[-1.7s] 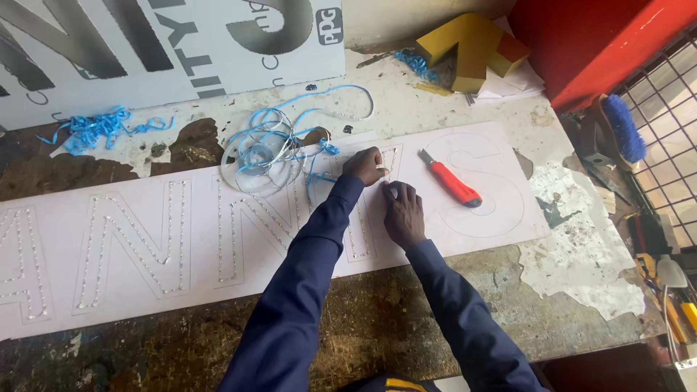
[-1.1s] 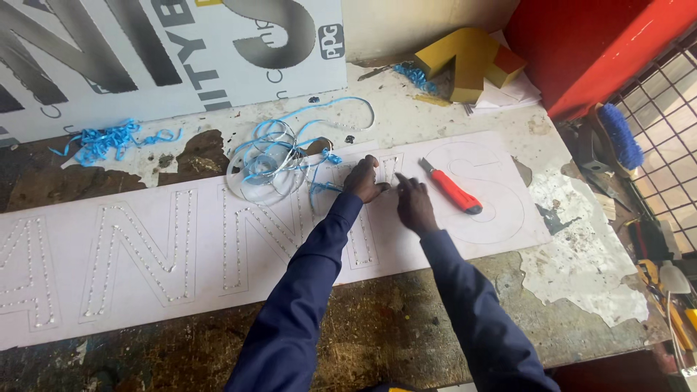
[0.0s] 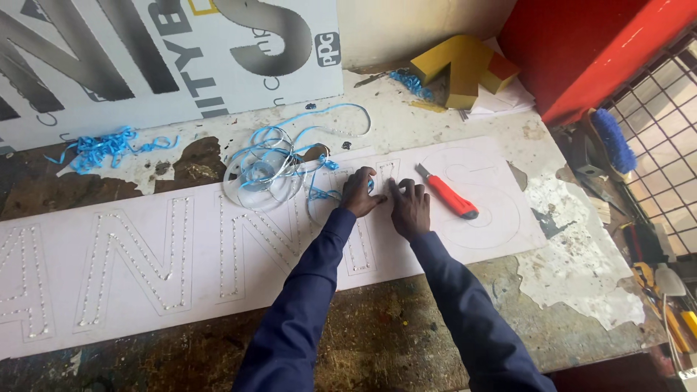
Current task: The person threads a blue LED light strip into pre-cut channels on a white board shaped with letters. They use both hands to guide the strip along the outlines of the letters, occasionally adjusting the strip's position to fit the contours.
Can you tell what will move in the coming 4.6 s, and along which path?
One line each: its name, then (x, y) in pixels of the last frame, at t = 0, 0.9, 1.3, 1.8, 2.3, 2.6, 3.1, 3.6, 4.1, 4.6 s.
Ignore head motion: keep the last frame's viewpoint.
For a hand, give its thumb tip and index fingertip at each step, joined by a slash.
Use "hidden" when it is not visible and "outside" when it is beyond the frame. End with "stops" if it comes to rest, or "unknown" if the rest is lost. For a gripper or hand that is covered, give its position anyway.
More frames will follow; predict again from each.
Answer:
red utility knife: (448, 194) (448, 194) (439, 189) (413, 157) (412, 132) stops
blue-backed LED strip with clear reel: (285, 167) (283, 169) (282, 169) (283, 167) (283, 165) (285, 168) (289, 168) (293, 176) (299, 170) (295, 168)
left hand: (385, 198)/(374, 174) (382, 195)/(373, 178) (374, 194)/(379, 181) (373, 192)/(374, 179) (378, 186)/(376, 176) (401, 213)/(405, 187) (350, 175)/(350, 173) (441, 185)/(442, 152) (417, 181)/(412, 186) (418, 187)/(423, 186)
right hand: (400, 202)/(390, 180) (392, 194)/(382, 170) (431, 196)/(435, 176) (424, 166)/(418, 157) (374, 189)/(371, 185) (403, 192)/(403, 193) (533, 152)/(535, 155) (464, 170)/(462, 161) (448, 182)/(452, 162) (443, 209)/(438, 204)

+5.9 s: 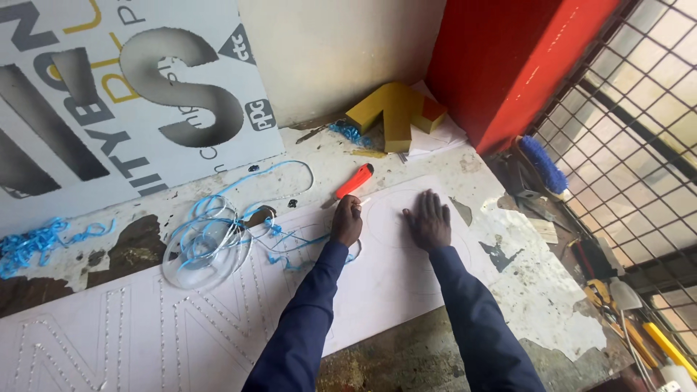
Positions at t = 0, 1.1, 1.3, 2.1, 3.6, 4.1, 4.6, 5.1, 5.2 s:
left hand: (357, 205)/(358, 201) (371, 211)/(375, 208) (394, 207)/(395, 204) (425, 200)/(426, 199) (426, 202)/(424, 202) (425, 199)/(427, 192) (422, 198)/(422, 197) stops
right hand: (403, 209)/(422, 193) (426, 215)/(437, 201) (428, 218)/(435, 209) (434, 223)/(434, 208) (433, 223)/(428, 206) (433, 224)/(428, 206) (432, 223)/(427, 205) (431, 223)/(427, 202) (426, 220)/(426, 201)

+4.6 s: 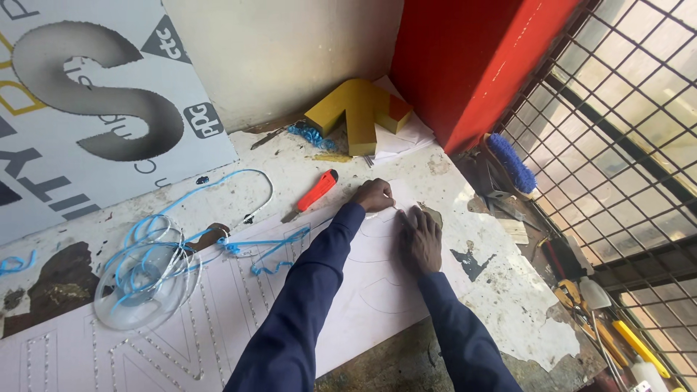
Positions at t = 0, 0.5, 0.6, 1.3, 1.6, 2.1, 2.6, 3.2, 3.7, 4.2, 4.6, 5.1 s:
left hand: (392, 204)/(392, 203) (395, 205)/(393, 203) (396, 204)/(394, 202) (395, 198)/(396, 197) (387, 197)/(387, 198) (383, 200)/(385, 199) (385, 200)/(384, 194) (380, 201)/(383, 197) (361, 204)/(365, 204) (359, 204)/(364, 205) (360, 204)/(365, 205) (349, 210)/(354, 208)
right hand: (403, 231)/(397, 212) (402, 231)/(397, 210) (397, 229)/(396, 208) (394, 231)/(394, 210) (396, 230)/(395, 205) (396, 228)/(396, 198) (390, 221)/(395, 201) (388, 228)/(388, 206) (386, 226)/(385, 204) (388, 220)/(382, 202) (388, 221)/(379, 203) (389, 223)/(374, 204)

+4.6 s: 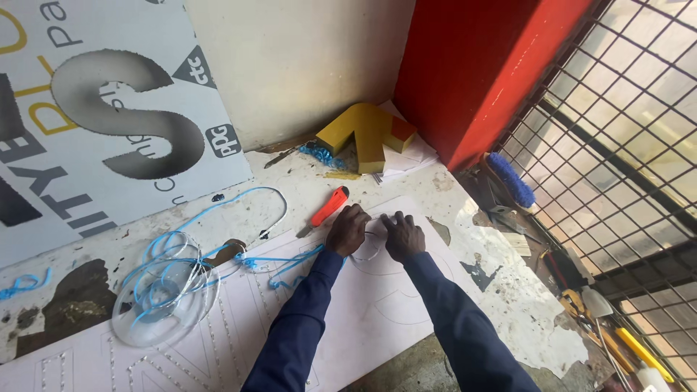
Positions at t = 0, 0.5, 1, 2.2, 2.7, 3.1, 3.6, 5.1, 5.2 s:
blue-backed LED strip with clear reel: (192, 278) (193, 276) (195, 278) (205, 269) (202, 278) (181, 302) (155, 312) (129, 331) (143, 322)
left hand: (364, 219)/(369, 220) (354, 225)/(359, 223) (348, 229)/(354, 225) (315, 253)/(316, 243) (321, 272)/(322, 272) (290, 369)/(293, 368) (38, 329)/(3, 320) (215, 308)/(224, 297) (247, 311)/(256, 301)
right hand: (392, 235)/(382, 218) (392, 238)/(378, 219) (390, 239)/(376, 219) (395, 245)/(382, 218) (364, 272)/(359, 247) (326, 298)/(318, 269) (352, 262)/(348, 242) (284, 316)/(292, 290) (281, 325)/(287, 298)

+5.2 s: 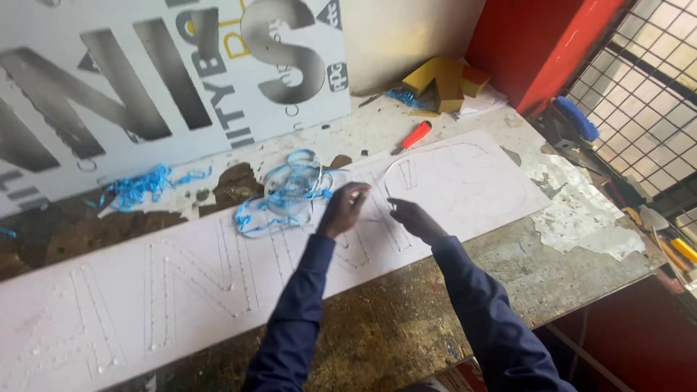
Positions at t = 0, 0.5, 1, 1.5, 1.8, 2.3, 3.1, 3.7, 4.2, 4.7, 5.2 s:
blue-backed LED strip with clear reel: (290, 198) (293, 194) (303, 189) (307, 197) (310, 193) (307, 191) (303, 196) (300, 199) stops
left hand: (367, 192)/(372, 187) (420, 194)/(422, 190) (461, 179)/(462, 174) (432, 157)/(431, 151) (436, 153)/(436, 152) (437, 158)/(441, 155) (437, 158)/(440, 153) (437, 153)/(438, 153) (434, 157)/(436, 155) (433, 165)/(439, 159) (432, 163)/(436, 158)
right hand: (386, 212)/(386, 199) (391, 241)/(384, 222) (465, 191)/(460, 180) (461, 163)/(461, 144) (458, 160)/(457, 144) (455, 162)/(451, 149) (462, 166)/(457, 148) (469, 168)/(455, 150) (468, 171)/(451, 152) (466, 170)/(449, 154) (464, 173)/(455, 152)

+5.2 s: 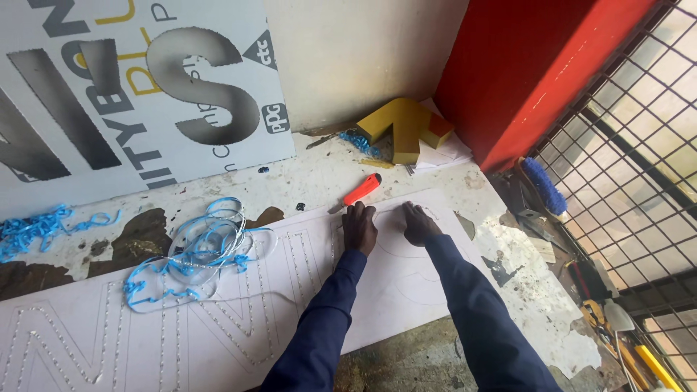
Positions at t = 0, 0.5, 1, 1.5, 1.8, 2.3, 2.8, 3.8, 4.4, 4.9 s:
left hand: (369, 218)/(374, 213) (371, 221)/(374, 221) (369, 229)/(375, 222) (370, 227)/(375, 223) (370, 225)/(374, 223) (373, 226)/(374, 224) (374, 227)/(374, 223) (375, 228)/(374, 225) stops
right hand: (408, 230)/(402, 202) (409, 231)/(398, 206) (411, 234)/(392, 208) (412, 232)/(390, 206) (409, 232)/(386, 211) (401, 231)/(379, 212) (400, 232)/(378, 212) (398, 232)/(377, 214) (394, 229)/(378, 214) (390, 232)/(376, 217)

